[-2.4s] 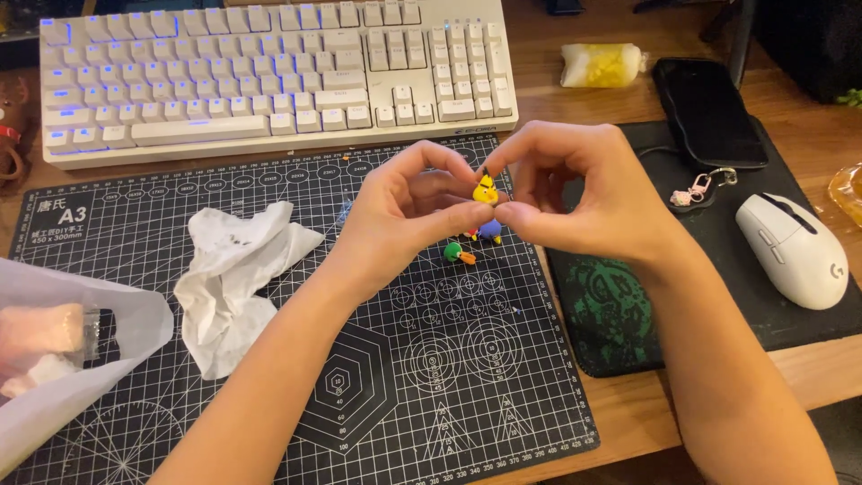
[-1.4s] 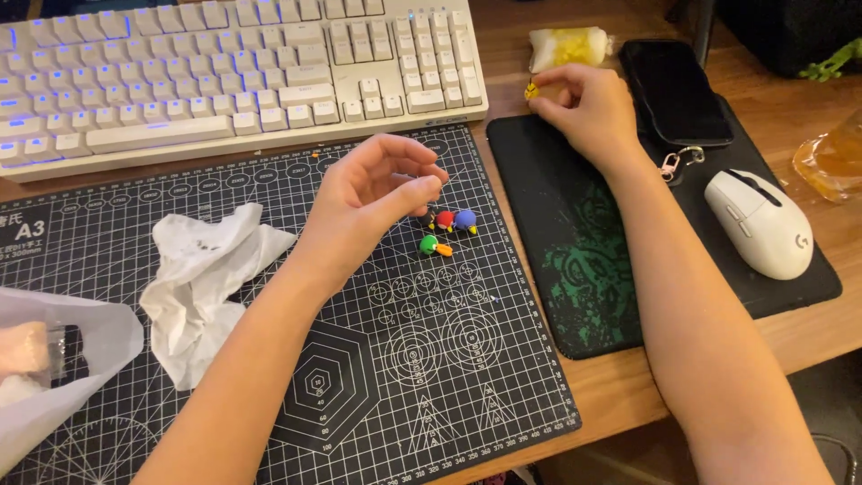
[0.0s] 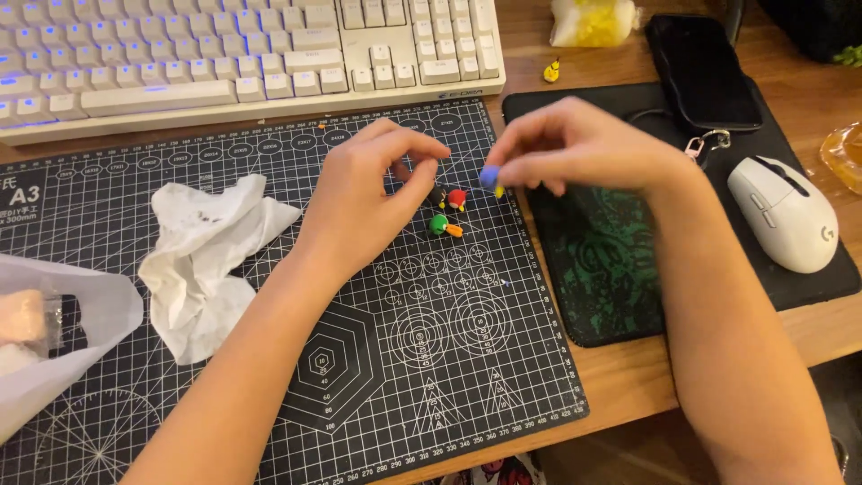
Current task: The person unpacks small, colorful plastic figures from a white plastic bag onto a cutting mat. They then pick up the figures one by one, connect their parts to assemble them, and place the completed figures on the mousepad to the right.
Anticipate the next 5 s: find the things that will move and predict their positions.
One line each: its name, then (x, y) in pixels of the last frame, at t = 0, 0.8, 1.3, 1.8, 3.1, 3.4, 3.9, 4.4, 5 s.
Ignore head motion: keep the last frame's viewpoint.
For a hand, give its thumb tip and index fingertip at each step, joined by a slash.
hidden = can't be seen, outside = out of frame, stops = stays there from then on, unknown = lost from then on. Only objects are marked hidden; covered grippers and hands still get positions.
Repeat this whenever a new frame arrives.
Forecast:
blue bird figure: (490, 176) (452, 105) (443, 103) (438, 107) (454, 123) (454, 126) (461, 137) (587, 71) (571, 66)
left hand: (429, 165)/(446, 154) (453, 142)/(425, 106) (445, 140)/(436, 136) (435, 136)/(429, 134) (454, 141)/(450, 109) (450, 144)/(451, 116) (453, 157)/(456, 125) (458, 168)/(456, 132) (463, 174)/(459, 144)
right hand: (499, 180)/(487, 173) (475, 103)/(479, 140) (469, 113)/(454, 114) (463, 114)/(446, 116) (483, 109)/(460, 102) (479, 148)/(462, 106) (467, 166)/(469, 121) (585, 90)/(595, 66) (573, 83)/(569, 57)

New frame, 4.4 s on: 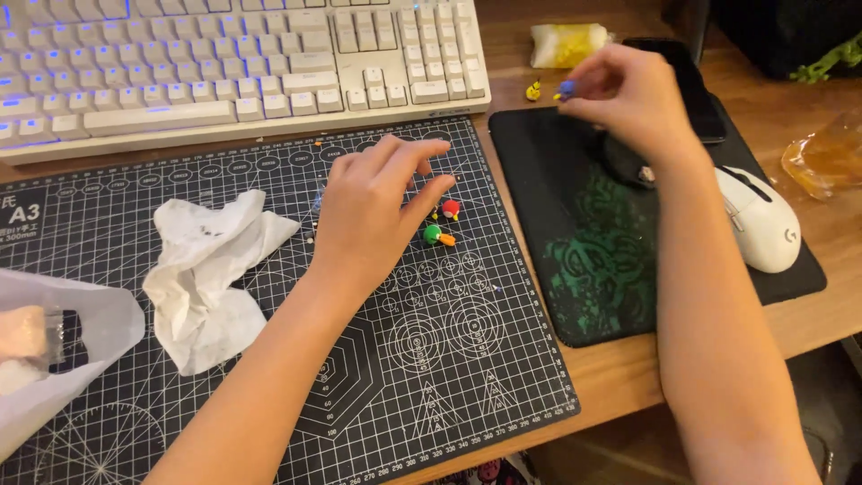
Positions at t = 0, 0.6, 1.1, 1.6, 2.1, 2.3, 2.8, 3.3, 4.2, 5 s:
blue bird figure: (566, 90) (550, 85) stops
left hand: (448, 181)/(446, 148) (453, 187)/(448, 159) (445, 184)/(448, 164) (433, 182)/(447, 165) (433, 184)/(444, 174) (434, 183)/(446, 174) (433, 183)/(445, 180) stops
right hand: (565, 107)/(573, 85) (553, 101)/(548, 77) (561, 102)/(544, 81) (554, 84)/(549, 84) stops

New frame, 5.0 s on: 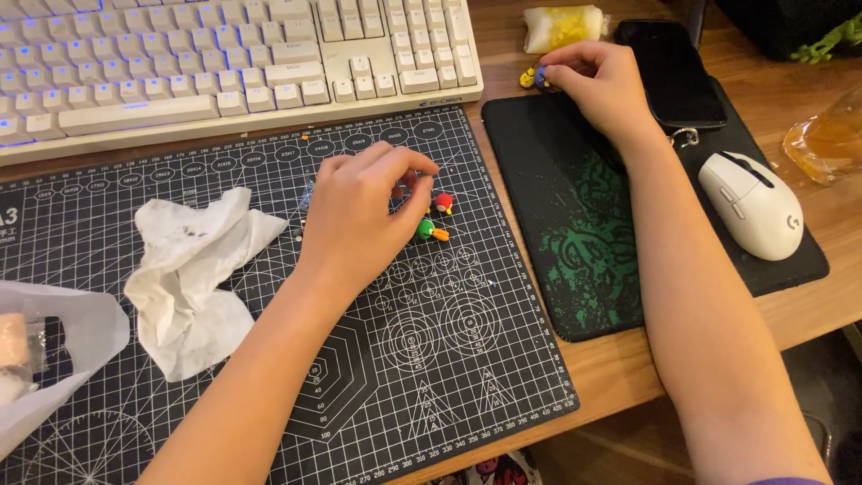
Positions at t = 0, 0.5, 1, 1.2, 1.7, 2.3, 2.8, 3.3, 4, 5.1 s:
red bird figure: (443, 202) (443, 202) (443, 202) (443, 202) (442, 199) (449, 161) (439, 133) (440, 144) (586, 47) (563, 78)
left hand: (425, 181)/(436, 176) (425, 181)/(435, 176) (415, 180)/(423, 174) (416, 182)/(421, 170) (416, 179)/(424, 172) (439, 166)/(442, 164) (418, 140)/(454, 144) (420, 144)/(457, 160) (351, 121)/(382, 136) (363, 129)/(389, 144)
right hand: (545, 73)/(542, 65) (546, 69)/(542, 64) (490, 134)/(488, 128) (452, 178)/(449, 166) (445, 208)/(446, 188) (451, 180)/(449, 146) (464, 130)/(454, 106) (453, 147)/(444, 129) (585, 50)/(587, 45) (571, 71)/(555, 70)

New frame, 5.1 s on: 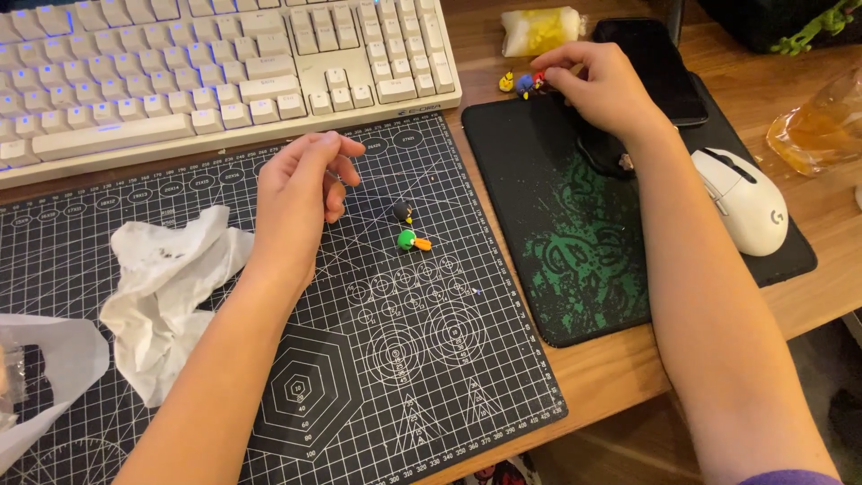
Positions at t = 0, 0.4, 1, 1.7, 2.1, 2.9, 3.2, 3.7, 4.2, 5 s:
green bird figure with orange beak: (408, 240) (408, 240) (408, 240) (408, 240) (408, 240) (405, 238) (407, 235) (421, 218) (416, 206) (417, 203)
left hand: (335, 140)/(363, 153) (335, 139)/(362, 155) (337, 140)/(365, 156) (334, 141)/(364, 156) (373, 201)/(376, 192) (398, 255)/(398, 231) (398, 247)/(400, 226) (411, 231)/(423, 208) (402, 221)/(416, 187) (406, 199)/(411, 195)
right hand: (548, 72)/(533, 70) (544, 75)/(533, 74) (550, 77)/(538, 60) (583, 37)/(571, 28) (434, 233)/(419, 188) (441, 215)/(437, 212) (445, 214)/(437, 206) (439, 187)/(428, 198) (432, 198)/(409, 218) (428, 211)/(414, 216)

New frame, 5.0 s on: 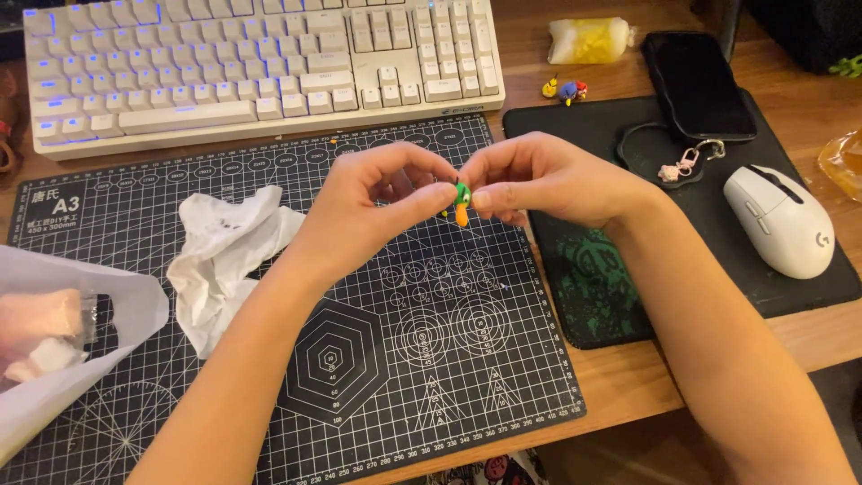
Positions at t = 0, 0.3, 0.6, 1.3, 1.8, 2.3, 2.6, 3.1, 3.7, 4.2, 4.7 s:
green bird figure with orange beak: (462, 197) (459, 196) (520, 128) (536, 84) stops
black bird figure: (442, 206) (442, 206) (442, 206) (442, 206) (442, 206) (442, 206) (442, 206) (442, 206) (458, 179) (457, 174) (456, 170)
left hand: (454, 191)/(458, 188) (457, 191)/(457, 190) (520, 117)/(517, 118) (556, 75)/(538, 76) (563, 76)/(549, 77) (472, 112)/(463, 116) (429, 202)/(439, 181) (441, 207)/(438, 195) (448, 177)/(460, 169) stops
right hand: (472, 205)/(458, 209) (518, 174)/(489, 166) (690, 13)/(678, 20) (721, 43)/(730, 49) (718, 47)/(721, 56) (680, 19)/(688, 34) (499, 157)/(491, 155) (486, 174)/(472, 167) (478, 202)/(457, 159) (471, 188)/(464, 152) (470, 180)/(468, 150)

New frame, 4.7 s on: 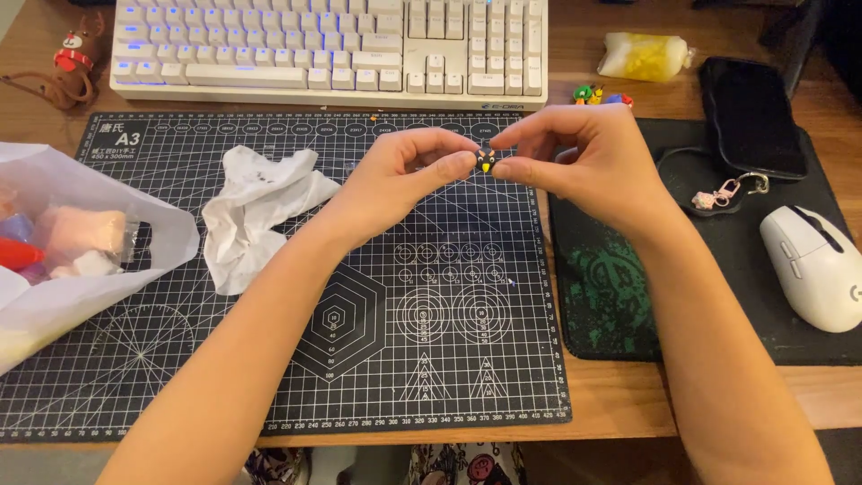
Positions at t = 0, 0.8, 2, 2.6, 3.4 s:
black bird figure: (485, 160) (651, 92) (645, 102) (643, 105) (659, 114)
left hand: (474, 158)/(484, 155) (457, 142)/(471, 140) (460, 146)/(475, 151) (459, 147)/(474, 153) (410, 98)/(432, 122)
right hand: (496, 171)/(499, 141) (654, 99)/(661, 90) (648, 108)/(653, 95) (649, 109)/(653, 98) (831, 48)/(770, 70)

